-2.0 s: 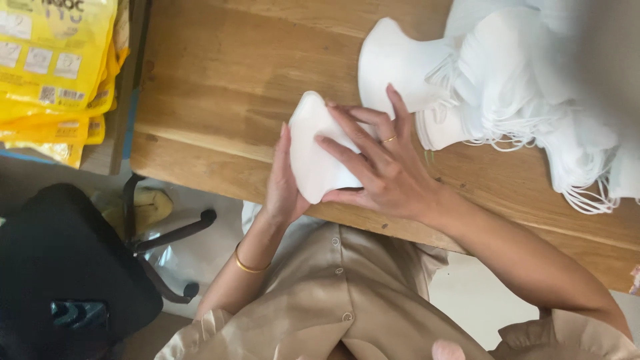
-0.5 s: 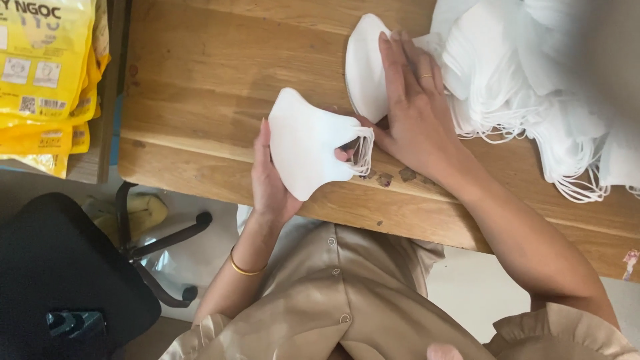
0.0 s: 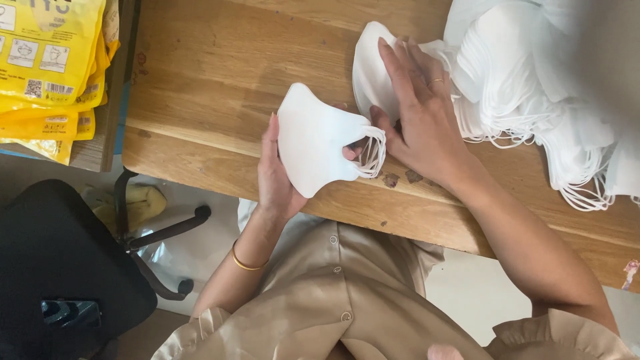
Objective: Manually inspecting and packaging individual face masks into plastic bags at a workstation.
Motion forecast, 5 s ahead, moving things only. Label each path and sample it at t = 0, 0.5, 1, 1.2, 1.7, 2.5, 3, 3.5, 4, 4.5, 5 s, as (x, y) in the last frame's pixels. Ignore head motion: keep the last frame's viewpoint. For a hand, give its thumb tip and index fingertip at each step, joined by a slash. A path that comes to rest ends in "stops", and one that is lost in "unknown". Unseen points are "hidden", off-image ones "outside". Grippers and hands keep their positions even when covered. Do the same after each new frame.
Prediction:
stack of white face masks: (320, 140) (320, 141) (320, 141) (318, 140) (318, 139) (307, 143) (312, 136) (316, 145) (320, 144) (320, 144) (308, 137)
white face mask: (382, 72) (384, 71) (385, 72) (385, 72) (423, 43) (320, 137) (316, 133) hidden hidden hidden hidden
left hand: (275, 114)/(335, 103) (277, 115)/(332, 103) (275, 116)/(333, 103) (275, 115)/(336, 104) (274, 116)/(325, 99) (270, 121)/(327, 102) (268, 119)/(330, 110) (277, 119)/(328, 102) (283, 126)/(329, 109) (304, 131)/(333, 116) (272, 125)/(324, 98)
right hand: (375, 107)/(385, 44) (397, 101)/(361, 68) (383, 104)/(376, 56) (399, 103)/(385, 48) (431, 73)/(457, 19) (325, 159)/(314, 158) (313, 192)/(301, 159) (310, 205)/(317, 131) (307, 196)/(323, 130) (309, 195)/(325, 117) (363, 125)/(396, 43)

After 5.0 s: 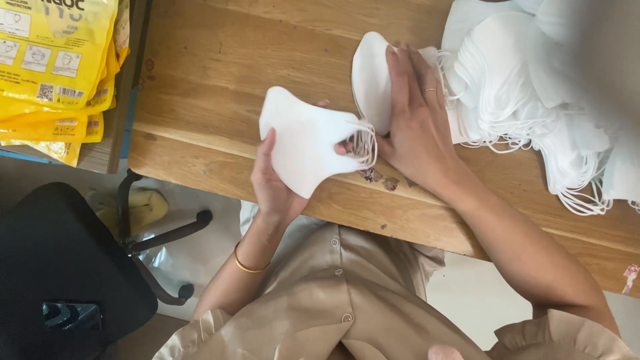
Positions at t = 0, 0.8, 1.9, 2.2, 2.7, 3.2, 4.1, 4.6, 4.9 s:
stack of white face masks: (308, 140) (300, 138) (310, 138) (298, 133) (299, 146) (303, 141) (308, 152) stops
white face mask: (380, 80) (381, 77) (425, 58) (469, 99) (319, 139) (308, 135) hidden hidden hidden
left hand: (274, 128)/(324, 103) (264, 126)/(304, 99) (264, 121)/(317, 96) (253, 118)/(304, 90) (273, 124)/(320, 103) (274, 124)/(327, 105) (290, 126)/(326, 123) (287, 124)/(321, 111) (282, 120)/(328, 109)
right hand: (362, 129)/(394, 51) (373, 114)/(384, 66) (426, 72)/(418, 67) (465, 116)/(477, 64) (338, 152)/(326, 130) (323, 150)/(311, 136) (301, 205)/(317, 149) (301, 195)/(317, 145) (306, 191)/(324, 146)

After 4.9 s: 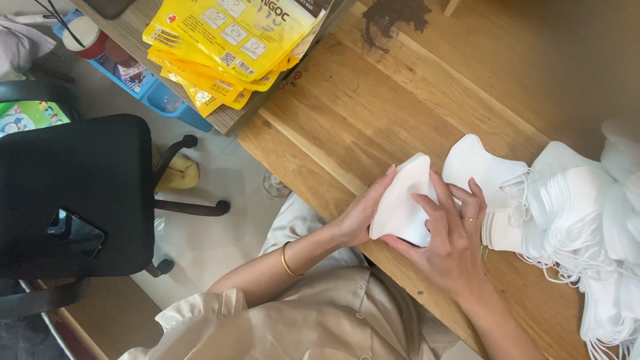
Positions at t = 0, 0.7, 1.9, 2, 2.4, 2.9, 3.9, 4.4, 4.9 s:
stack of white face masks: (403, 202) (407, 190) (403, 188) (403, 189) (405, 190) (410, 193) (394, 199) (399, 196) (403, 194)
white face mask: (482, 172) (482, 172) (475, 168) (475, 169) (477, 173) (478, 175) (430, 194) (411, 191) (409, 192)
left hand: (395, 166)/(429, 175) (406, 160)/(431, 168) (404, 160)/(426, 165) (402, 157)/(424, 163) (395, 169)/(429, 164) (386, 161)/(425, 158) (393, 167)/(419, 174) (395, 169)/(424, 178) (391, 167)/(418, 172)
right hand: (379, 230)/(421, 202) (449, 211)/(480, 174) (455, 187)/(464, 170) (462, 188)/(468, 179) (490, 216)/(479, 178) (491, 205)/(482, 170) (438, 212)/(429, 216) (419, 208)/(407, 208) (384, 225)/(410, 201)

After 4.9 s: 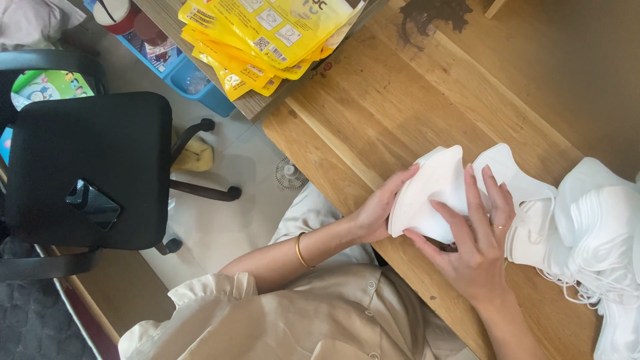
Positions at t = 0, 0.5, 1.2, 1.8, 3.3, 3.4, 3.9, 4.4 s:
left hand: (418, 167)/(444, 175) (422, 171)/(444, 187) (440, 198)/(447, 207) (432, 191)/(448, 196) (430, 183)/(463, 178) (429, 183)/(463, 180) (429, 183)/(465, 181) (427, 178)/(463, 177)
right hand: (405, 225)/(436, 203) (400, 232)/(436, 200) (405, 228)/(445, 208) (412, 243)/(455, 202) (453, 216)/(481, 174) (453, 220)/(480, 175) (453, 220)/(487, 172) (508, 218)/(499, 174)

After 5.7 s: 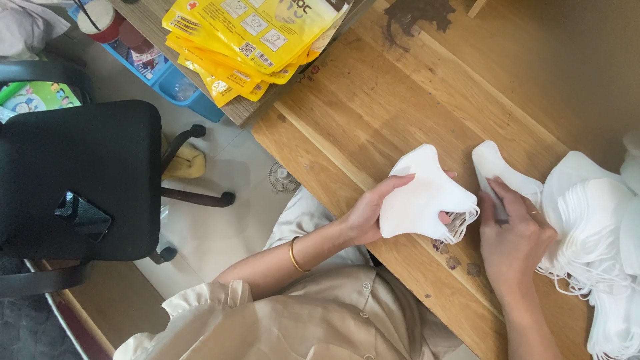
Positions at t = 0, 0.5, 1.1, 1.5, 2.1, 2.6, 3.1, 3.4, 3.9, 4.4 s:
white face mask: (500, 178) (491, 175) (533, 176) (446, 191) (433, 193) (427, 193) hidden hidden hidden hidden
left hand: (415, 176)/(449, 174) (409, 169)/(446, 171) (403, 161)/(444, 162) (409, 168)/(437, 179) (410, 158)/(438, 174) (411, 156)/(436, 173) (409, 170)/(435, 176) (411, 169)/(437, 176) (421, 180)/(442, 188) (422, 186)/(434, 196)
right hand: (489, 190)/(493, 180) (491, 208)/(478, 180) (544, 204)/(547, 178) (467, 212)/(452, 193) (431, 217)/(421, 201) (400, 237)/(411, 207) (392, 239)/(434, 189) (395, 240)/(431, 190) (395, 240)/(445, 187) (396, 230)/(426, 190)

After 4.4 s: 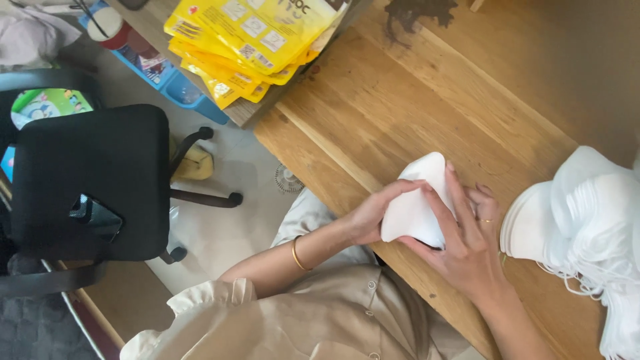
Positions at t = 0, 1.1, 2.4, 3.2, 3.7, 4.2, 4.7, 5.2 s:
stack of white face masks: (416, 202) (422, 198) (439, 202) (440, 203) (436, 199) (434, 188) (438, 211) (445, 210)
white face mask: hidden hidden outside outside outside (441, 226) (442, 218) (446, 212)
left hand: (422, 183)/(436, 193) (418, 183)/(428, 185) (435, 192)/(455, 177) (437, 193)/(456, 179) (435, 167)/(451, 176) (426, 181)/(461, 190) (435, 197)/(455, 203) (438, 204)/(444, 211)
right hand: (397, 228)/(426, 187) (431, 241)/(479, 185) outside outside outside (468, 211)/(469, 216) (463, 203)/(466, 210) (463, 210)/(477, 186)

